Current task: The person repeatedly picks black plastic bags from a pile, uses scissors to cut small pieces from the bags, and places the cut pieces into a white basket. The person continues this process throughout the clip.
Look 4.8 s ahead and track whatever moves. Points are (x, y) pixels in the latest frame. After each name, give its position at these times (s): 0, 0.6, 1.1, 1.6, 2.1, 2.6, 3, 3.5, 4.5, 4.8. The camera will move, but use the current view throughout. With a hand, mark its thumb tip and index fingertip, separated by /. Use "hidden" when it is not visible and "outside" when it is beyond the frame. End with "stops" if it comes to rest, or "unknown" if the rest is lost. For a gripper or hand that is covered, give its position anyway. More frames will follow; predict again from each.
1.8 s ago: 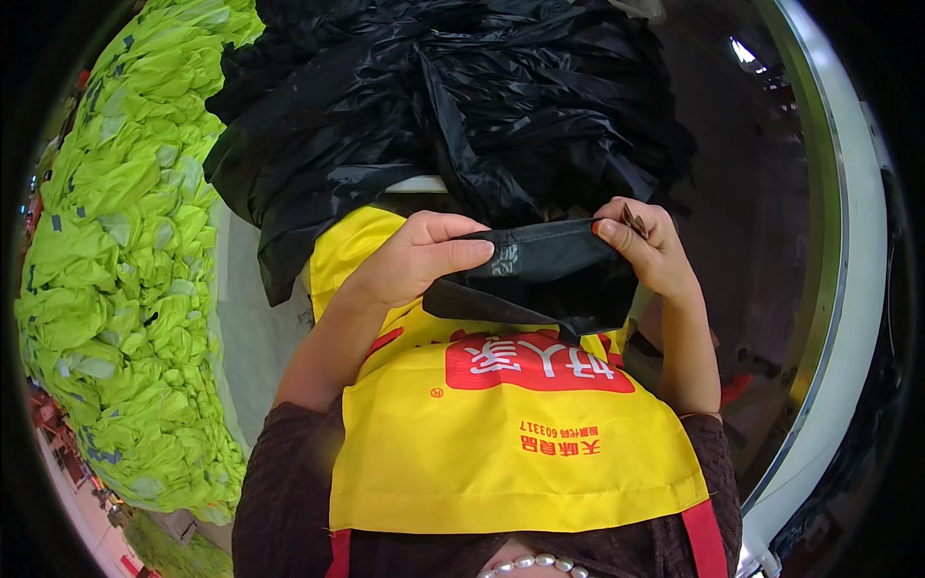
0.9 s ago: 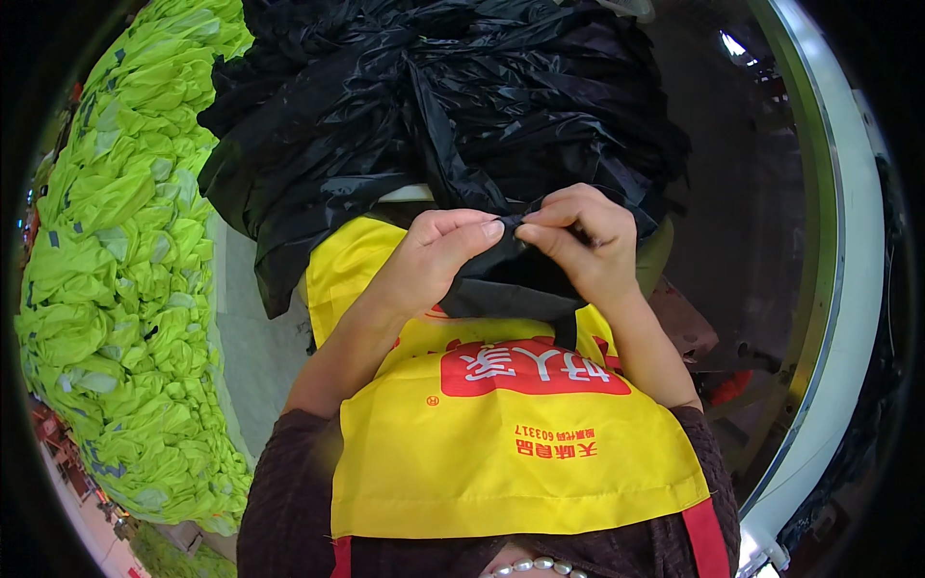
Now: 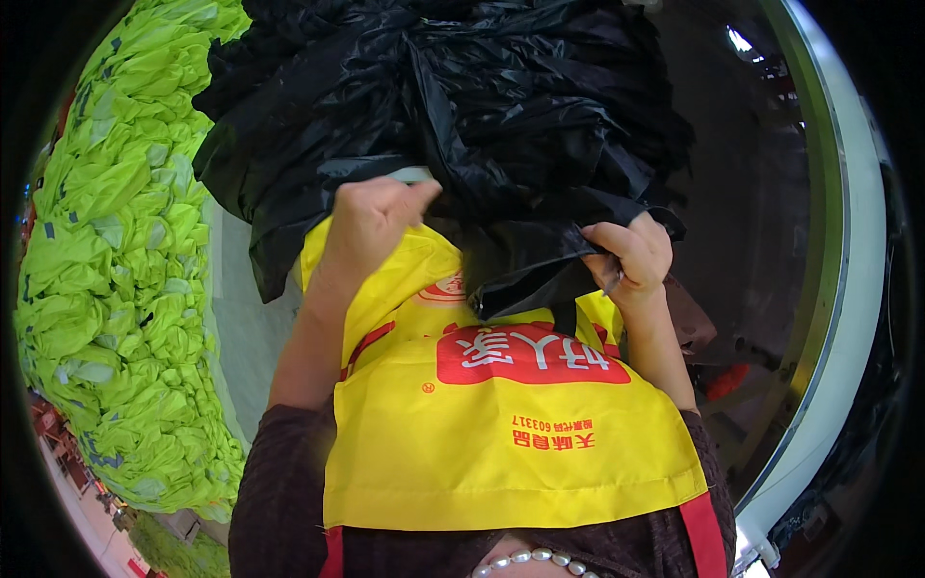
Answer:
small thread snips: (560, 247) (525, 286) (641, 150) (565, 200) (618, 172) (595, 160) (591, 157) (579, 172) (590, 192) (567, 202)
black plastic-like fabric piece: (535, 257) (458, 171) (249, 208) hidden hidden hidden hidden hidden hidden hidden
black plastic-like fabric piece: hidden hidden (602, 174) (565, 145) (523, 172) (504, 194) (529, 201) (499, 204) (466, 216) (512, 249)
left hand: (431, 206)/(419, 199) (388, 157)/(385, 154) (133, 257)/(139, 265) (493, 194)/(484, 134) (489, 194)/(492, 150) (487, 305)/(460, 178) (524, 204)/(513, 137) (454, 105)/(460, 110) (365, 163)/(375, 155) (502, 223)/(502, 204)
right hand: (581, 242)/(588, 228) (534, 269)/(518, 223) (634, 145)/(640, 152) (570, 188)/(568, 177) (601, 170)/(599, 160) (558, 160)/(558, 166) (561, 152)/(556, 150) (552, 193)/(556, 185) (566, 202)/(561, 213) (543, 231)/(543, 231)

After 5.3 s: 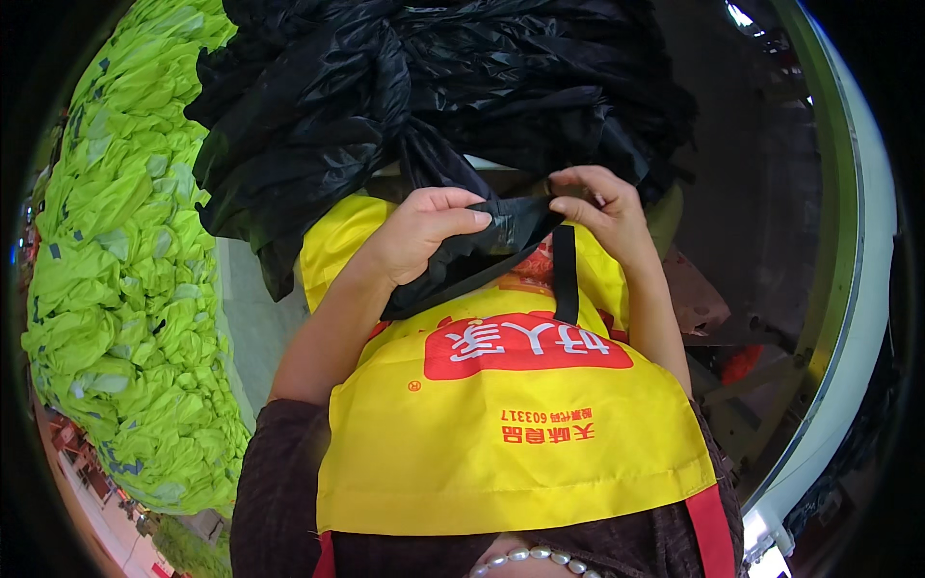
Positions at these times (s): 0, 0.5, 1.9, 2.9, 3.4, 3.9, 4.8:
small thread snips: (590, 195) (555, 187) (548, 149) (496, 195) (525, 142) (543, 135) (521, 157)
black plastic-like fabric piece: (488, 243) (474, 250) (270, 219) hidden hidden hidden hidden
black plastic-like fabric piece: hidden hidden (561, 111) (447, 169) (459, 214) (459, 207) (461, 220)
left hand: (483, 220)/(496, 215) (491, 224)/(502, 215) (181, 298)/(180, 297) (421, 172)/(426, 165) (407, 219)/(410, 216) (407, 185)/(417, 181) (435, 197)/(449, 192)
right hand: (557, 204)/(558, 185) (519, 201)/(523, 194) (554, 154)/(552, 147) (465, 214)/(472, 183) (504, 151)/(500, 158) (520, 145)/(514, 150) (511, 181)/(504, 189)

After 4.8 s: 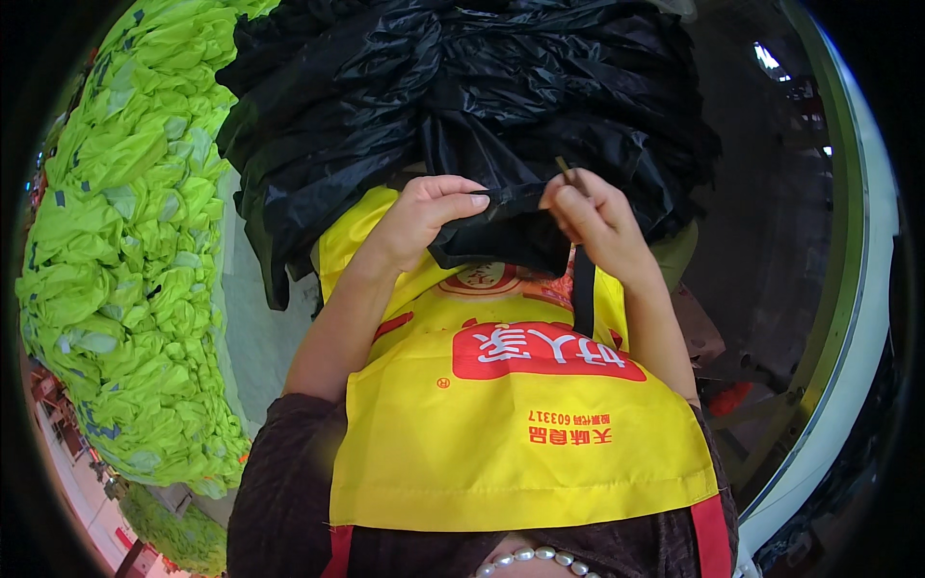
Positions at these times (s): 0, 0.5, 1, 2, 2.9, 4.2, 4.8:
small thread snips: (569, 176) (530, 207) (585, 159) (536, 100) (624, 73) (603, 167) (574, 169)
black plastic-like fabric piece: (506, 228) (493, 232) (513, 227) (298, 231) (283, 222) stops
black plastic-like fabric piece: hidden hidden hidden hidden (476, 193) (518, 219) (503, 204)
left hand: (478, 202)/(492, 198) (474, 191)/(490, 195) (476, 210)/(489, 204) (246, 243)/(243, 242) (381, 148)/(401, 134) (542, 203)/(530, 172) (492, 133)/(477, 135)
right hand: (558, 198)/(548, 204) (538, 221)/(544, 196) (554, 178)/(561, 156) (523, 117)/(517, 107) (583, 77)/(546, 61) (565, 186)/(569, 171) (558, 199)/(564, 184)

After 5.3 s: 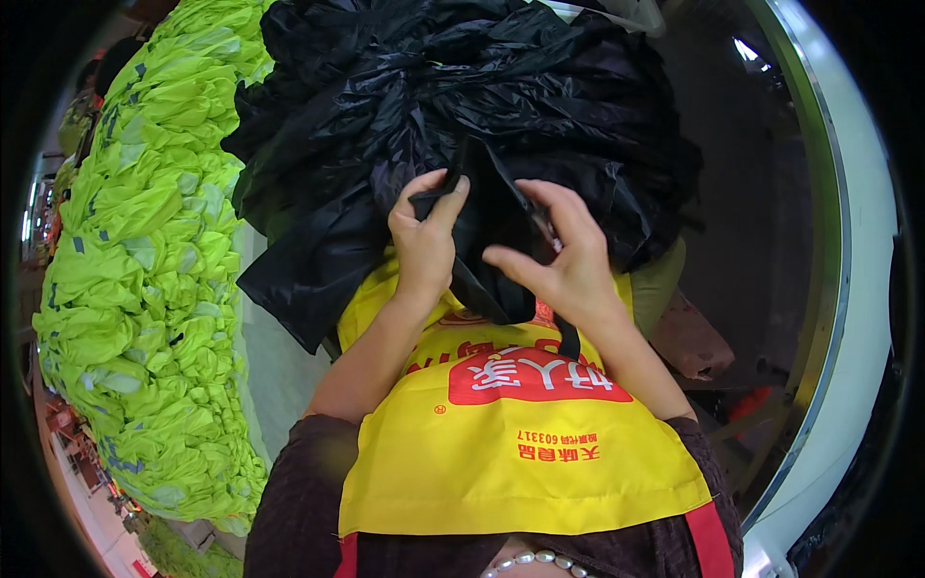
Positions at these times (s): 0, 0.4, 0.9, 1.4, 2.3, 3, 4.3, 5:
small thread snips: (545, 228) (564, 198) (562, 220) (543, 271) (578, 293) (534, 243) (527, 244) (570, 211)
black plastic-like fabric piece: (488, 231) (474, 248) (478, 273) (481, 274) (479, 273) (486, 280) (484, 282) (346, 251)
left hand: (458, 183)/(449, 174) (402, 208)/(414, 203) (468, 237)/(462, 197) (494, 232)/(510, 236) (487, 233)/(501, 234) (488, 228)/(508, 236) (496, 227)/(510, 235) (247, 252)/(259, 230)
right hand: (507, 244)/(527, 190) (539, 211)/(531, 215) (536, 229)/(527, 235) (520, 260)/(517, 236) (543, 286)/(541, 270) (534, 260)/(542, 236) (531, 258)/(538, 237) (550, 202)/(554, 199)

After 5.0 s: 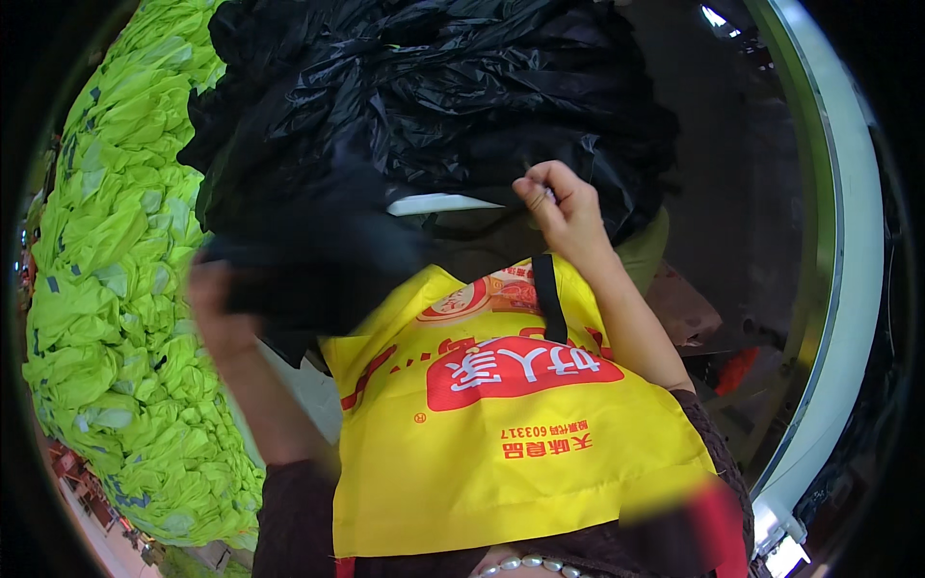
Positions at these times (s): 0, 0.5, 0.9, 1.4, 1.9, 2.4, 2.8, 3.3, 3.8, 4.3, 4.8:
small thread snips: (546, 194) (582, 147) (451, 268) (491, 218) (591, 209) (495, 242) (511, 254) (532, 269) (501, 170) (504, 199) (542, 190)
black plastic-like fabric piece: (311, 267) (285, 293) (230, 300) stops
black plastic-like fabric piece: hidden (544, 165) (443, 207) (472, 257) (453, 236) (443, 276) (442, 259) (433, 258) (470, 243) (452, 259) (468, 256)
left hand: (209, 283)/(219, 256) (237, 338)/(244, 334) (309, 263)/(297, 225) (459, 255)/(465, 242) (355, 260)/(350, 237) (377, 301)/(382, 285) (345, 293)/(347, 272) (364, 237)/(363, 227) (429, 278)/(421, 251) (393, 257)/(407, 250) (424, 237)/(447, 241)
right hand: (524, 186)/(528, 183) (554, 157)/(557, 146) (447, 275)/(430, 238) (470, 222)/(476, 217) (552, 220)/(564, 211) (517, 242)/(496, 222) (546, 252)/(539, 234) (496, 299)/(512, 263) (492, 196)/(482, 188) (492, 217)/(498, 220) (505, 221)/(506, 199)

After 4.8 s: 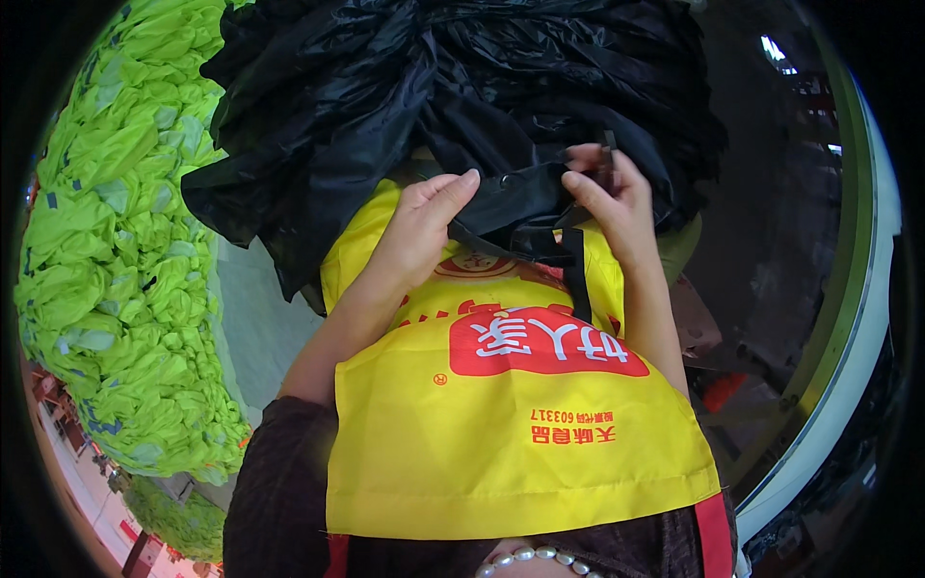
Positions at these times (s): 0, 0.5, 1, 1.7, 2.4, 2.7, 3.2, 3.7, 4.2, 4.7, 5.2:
small thread snips: (607, 162) (624, 142) (536, 184) (586, 189) (606, 248) (630, 224) (613, 248) (602, 247) (573, 205) (561, 152) (565, 135)
black plastic-like fabric piece: (513, 210) (516, 203) (503, 218) (496, 217) (517, 212) (536, 220) (556, 176) (546, 203) (527, 202) (502, 205) (505, 202)
left hand: (471, 177)/(494, 188) (480, 163)/(502, 182) (495, 197)/(500, 179) (464, 172)/(479, 181) (486, 179)/(496, 183) (516, 222)/(514, 207) (550, 227)/(563, 207) (511, 184)/(526, 182) (523, 217)/(527, 209) (427, 137)/(442, 134) (474, 190)/(472, 175)
right hand: (561, 182)/(566, 160) (565, 159)/(568, 151) (516, 194)/(521, 176) (550, 200)/(549, 198) (565, 248)/(561, 241) (590, 235)/(581, 237) (580, 248)/(570, 236) (628, 224)/(576, 268) (592, 190)/(561, 231) (537, 172)/(548, 170) (541, 152)/(551, 162)

